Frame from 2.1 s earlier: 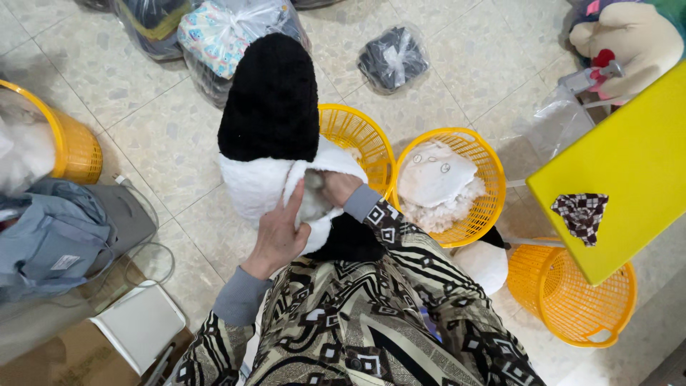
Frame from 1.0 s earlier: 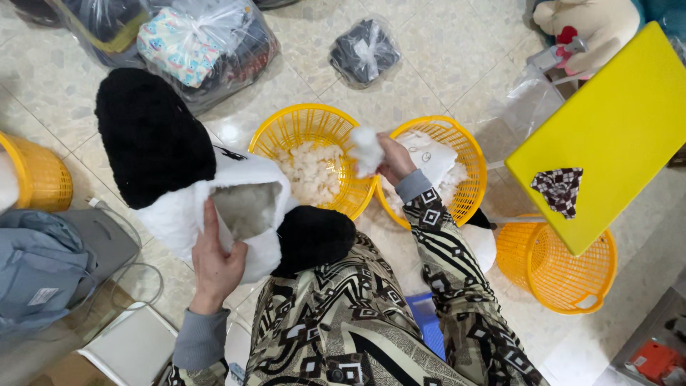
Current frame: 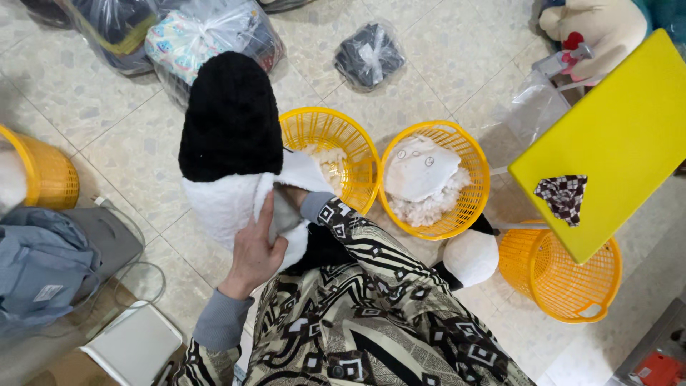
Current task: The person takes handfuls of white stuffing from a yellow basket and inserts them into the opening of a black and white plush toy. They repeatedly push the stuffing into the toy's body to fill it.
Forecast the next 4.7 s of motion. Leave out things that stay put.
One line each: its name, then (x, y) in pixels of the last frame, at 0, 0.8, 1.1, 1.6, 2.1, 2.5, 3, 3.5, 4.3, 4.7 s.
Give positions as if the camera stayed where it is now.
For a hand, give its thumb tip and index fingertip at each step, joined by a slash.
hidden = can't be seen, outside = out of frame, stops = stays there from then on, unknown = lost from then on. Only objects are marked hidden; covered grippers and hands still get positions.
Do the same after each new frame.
black and white plush toy: (249, 182) (241, 180) (211, 197) (219, 193) (228, 187) (230, 187) (238, 182) (235, 179) (226, 186) (230, 189)
clump of white stuffing: hidden (321, 178) (350, 159) (346, 157) (341, 161) (340, 164) hidden hidden hidden hidden
clump of white stuffing: hidden hidden hidden hidden hidden hidden hidden hidden (273, 204) (331, 170)
left hand: (279, 237)/(267, 188) (267, 230)/(247, 184) (238, 239)/(204, 197) (247, 239)/(219, 196) (255, 236)/(230, 192) (256, 236)/(232, 190) (276, 237)/(256, 191) (273, 234)/(252, 189) (265, 236)/(242, 191) (263, 237)/(237, 192)
right hand: (282, 177)/(281, 168) (313, 175)/(311, 175) (357, 155)/(349, 137) (354, 147)/(354, 150) (347, 162)/(336, 152) (360, 171)/(330, 140) (275, 210)/(272, 191) (273, 208)/(268, 198) (289, 210)/(267, 190) (340, 185)/(329, 159)

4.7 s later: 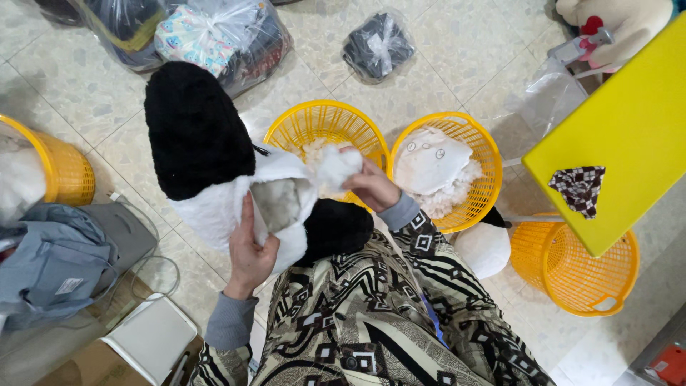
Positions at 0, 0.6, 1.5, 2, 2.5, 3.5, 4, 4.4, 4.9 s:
black and white plush toy: (236, 187) (232, 191) (239, 185) (239, 186) (240, 188) (240, 191) (224, 204) stops
clump of white stuffing: (338, 167) (373, 142) hidden hidden hidden hidden hidden hidden hidden
clump of white stuffing: hidden hidden hidden (289, 211) (355, 163) (321, 182) (349, 150) (347, 143) (339, 145)
left hand: (269, 235)/(243, 190) (264, 238)/(237, 194) (275, 238)/(254, 194) (278, 238)/(258, 192) (274, 241)/(254, 198) (272, 234)/(247, 193) (257, 245)/(228, 206) stops
right hand: (346, 182)/(335, 156) (377, 145)/(370, 145) (281, 209)/(274, 188) (288, 218)/(287, 198) (344, 170)/(344, 160) (328, 174)/(325, 154) (361, 119)/(373, 138) (372, 127)/(355, 139) (345, 168)/(346, 126)

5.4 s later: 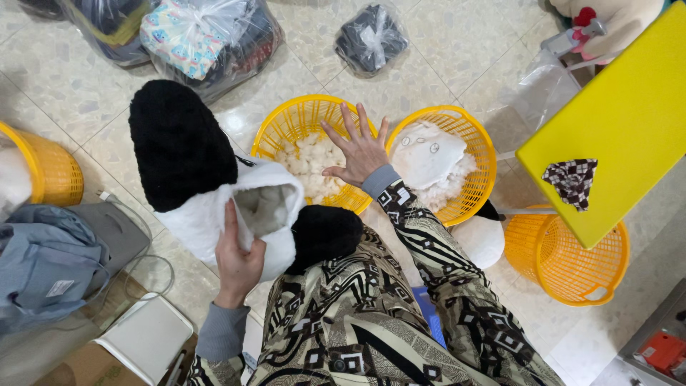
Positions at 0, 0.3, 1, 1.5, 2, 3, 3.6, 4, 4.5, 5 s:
black and white plush toy: (223, 193) (228, 186) (258, 176) (256, 173) (248, 175) (208, 194) (215, 199) (226, 190) stops
clump of white stuffing: hidden hidden hidden hidden (287, 194) (342, 141) (312, 137) hidden hidden hidden
left hand: (254, 240)/(226, 198) (260, 234)/(235, 189) (290, 227)/(278, 182) (282, 225)/(270, 179) (277, 226)/(263, 183) (237, 239)/(207, 195) (247, 243)/(218, 202) (263, 241)/(243, 197) (266, 241)/(249, 195) (260, 239)/(239, 195)
right hand: (319, 176)/(322, 122) (318, 179)/(302, 162) (292, 210)/(283, 189) (288, 185)/(291, 177) (290, 203)/(286, 198) (346, 155)/(348, 131) (326, 147)/(328, 123) (272, 213)/(267, 200) (267, 210)/(256, 194) (291, 192)/(288, 186)

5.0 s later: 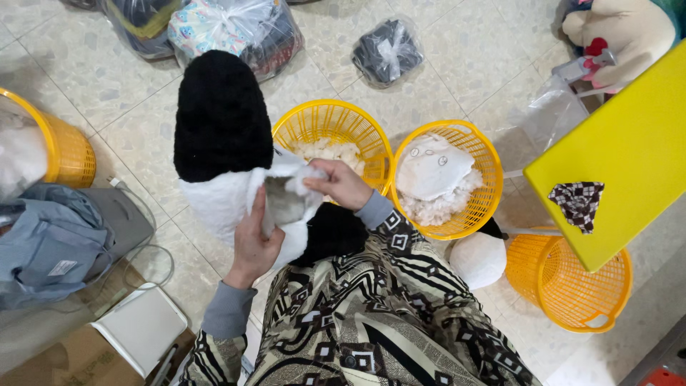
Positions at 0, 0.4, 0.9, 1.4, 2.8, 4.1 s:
black and white plush toy: (247, 176) (239, 179) (243, 175) (253, 171) (230, 175) (219, 187)
clump of white stuffing: (308, 181) (347, 149) hidden hidden hidden hidden
left hand: (274, 228)/(258, 183) (266, 228)/(245, 185) (274, 228)/(258, 182) (279, 226)/(269, 181) (255, 224)/(229, 179) (248, 232)/(220, 189)
right hand: (307, 184)/(304, 178) (345, 142)/(348, 140) (292, 213)/(282, 198) (287, 204)/(294, 197) (352, 141)/(354, 135) (331, 151)/(321, 100)

